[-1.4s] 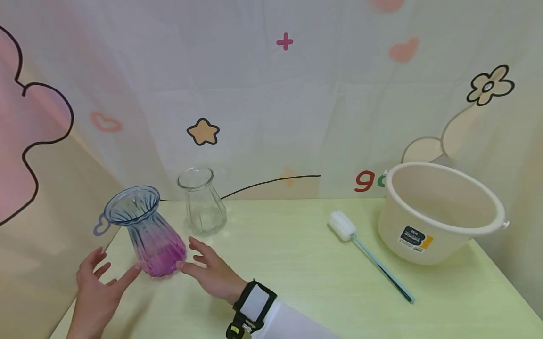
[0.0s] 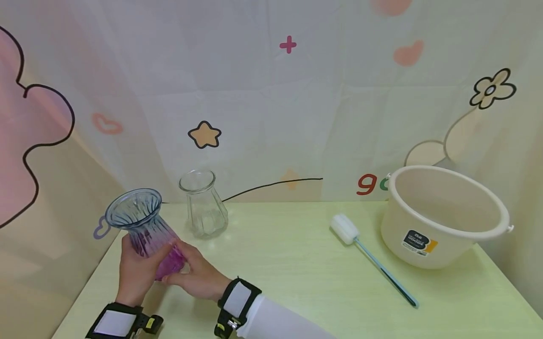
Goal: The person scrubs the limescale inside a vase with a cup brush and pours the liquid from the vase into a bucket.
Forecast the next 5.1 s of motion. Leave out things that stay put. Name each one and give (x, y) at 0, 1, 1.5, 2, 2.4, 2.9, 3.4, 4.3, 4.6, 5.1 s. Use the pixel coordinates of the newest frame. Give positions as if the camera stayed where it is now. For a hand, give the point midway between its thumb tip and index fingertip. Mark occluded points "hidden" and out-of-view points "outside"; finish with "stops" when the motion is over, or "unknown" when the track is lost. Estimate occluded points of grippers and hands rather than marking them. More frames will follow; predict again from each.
blue and pink ribbed glass vase: (148, 235) (159, 238) (179, 238) (200, 238) (221, 238) (260, 239) (293, 241) (316, 247) stops
left hand: (169, 230) (177, 229) (198, 231) (219, 230) (236, 230) (273, 230) (302, 231) (323, 236) stops
right hand: (171, 252) (189, 249) (198, 248) (216, 246) (233, 247) (265, 249) (291, 249) (308, 251) stops

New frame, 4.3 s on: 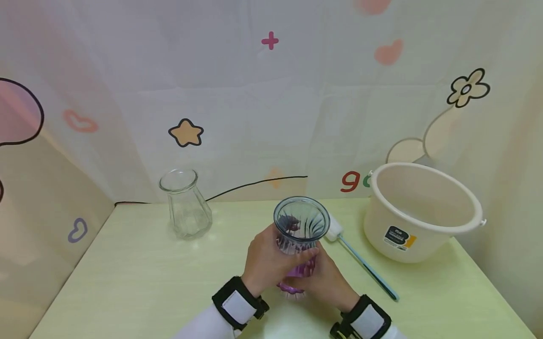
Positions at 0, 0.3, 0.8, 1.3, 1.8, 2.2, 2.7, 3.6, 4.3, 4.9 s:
right hand: (291, 249) (291, 252) (292, 251) (291, 252) (290, 253) (296, 253) (323, 252) (365, 264) (368, 272) (371, 261)

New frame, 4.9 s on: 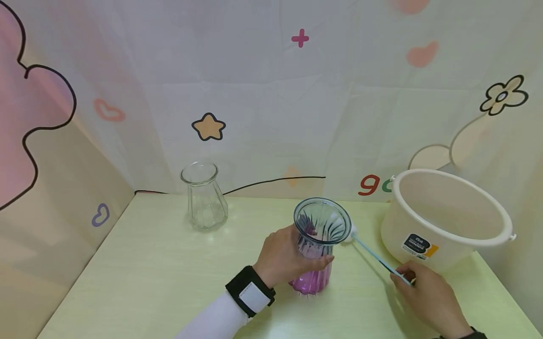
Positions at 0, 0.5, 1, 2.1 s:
cup brush with white sponge head and blue handle: (375, 255) (378, 242) (384, 231) (430, 221)
right hand: (388, 267) (395, 244) (406, 224) (499, 202)

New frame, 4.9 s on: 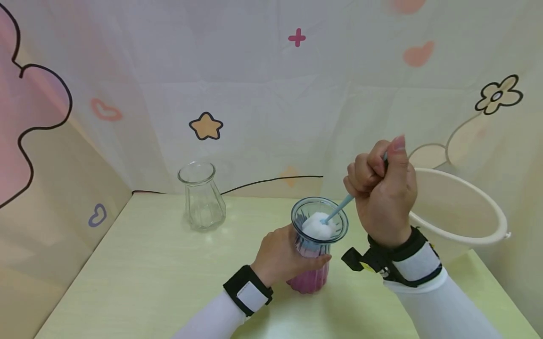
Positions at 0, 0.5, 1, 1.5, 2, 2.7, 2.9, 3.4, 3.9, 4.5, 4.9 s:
cup brush with white sponge head and blue handle: (348, 200) (345, 204) (330, 219) (326, 223) (320, 230) (314, 233) (313, 233) (312, 235) (317, 234) (321, 228) (326, 220)
right hand: (383, 159) (377, 163) (355, 178) (343, 176) (326, 179) (306, 191) (301, 195) (295, 205) (305, 201) (324, 189) (339, 175)

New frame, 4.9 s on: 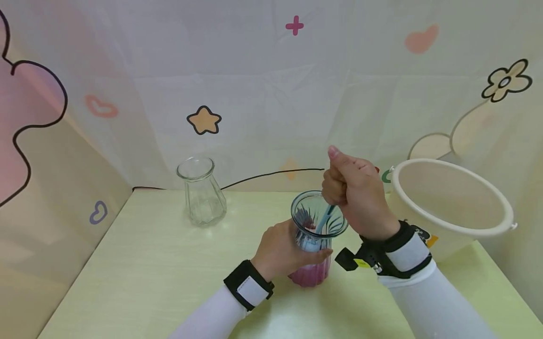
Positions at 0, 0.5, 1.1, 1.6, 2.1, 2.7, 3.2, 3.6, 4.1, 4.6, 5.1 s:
cup brush with white sponge head and blue handle: (327, 215) (334, 204) (328, 211) (319, 221) (312, 225) (311, 226) (315, 224) (320, 223) (324, 218) (327, 214) (323, 218)
right hand: (339, 169) (357, 153) (347, 163) (329, 173) (309, 184) (306, 186) (317, 185) (329, 186) (347, 181) (350, 177) (344, 183)

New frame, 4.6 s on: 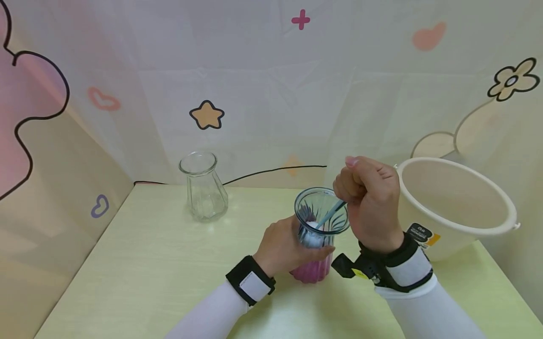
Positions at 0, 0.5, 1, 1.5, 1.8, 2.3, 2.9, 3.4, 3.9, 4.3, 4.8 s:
cup brush with white sponge head and blue handle: (332, 212) (328, 215) (324, 220) (315, 223) (314, 222) (316, 222) (320, 222) (323, 219) (330, 214) (326, 217) (317, 223)
right hand: (356, 175) (349, 181) (331, 188) (316, 195) (312, 197) (317, 195) (323, 192) (330, 189) (342, 187) (334, 190) (311, 200)

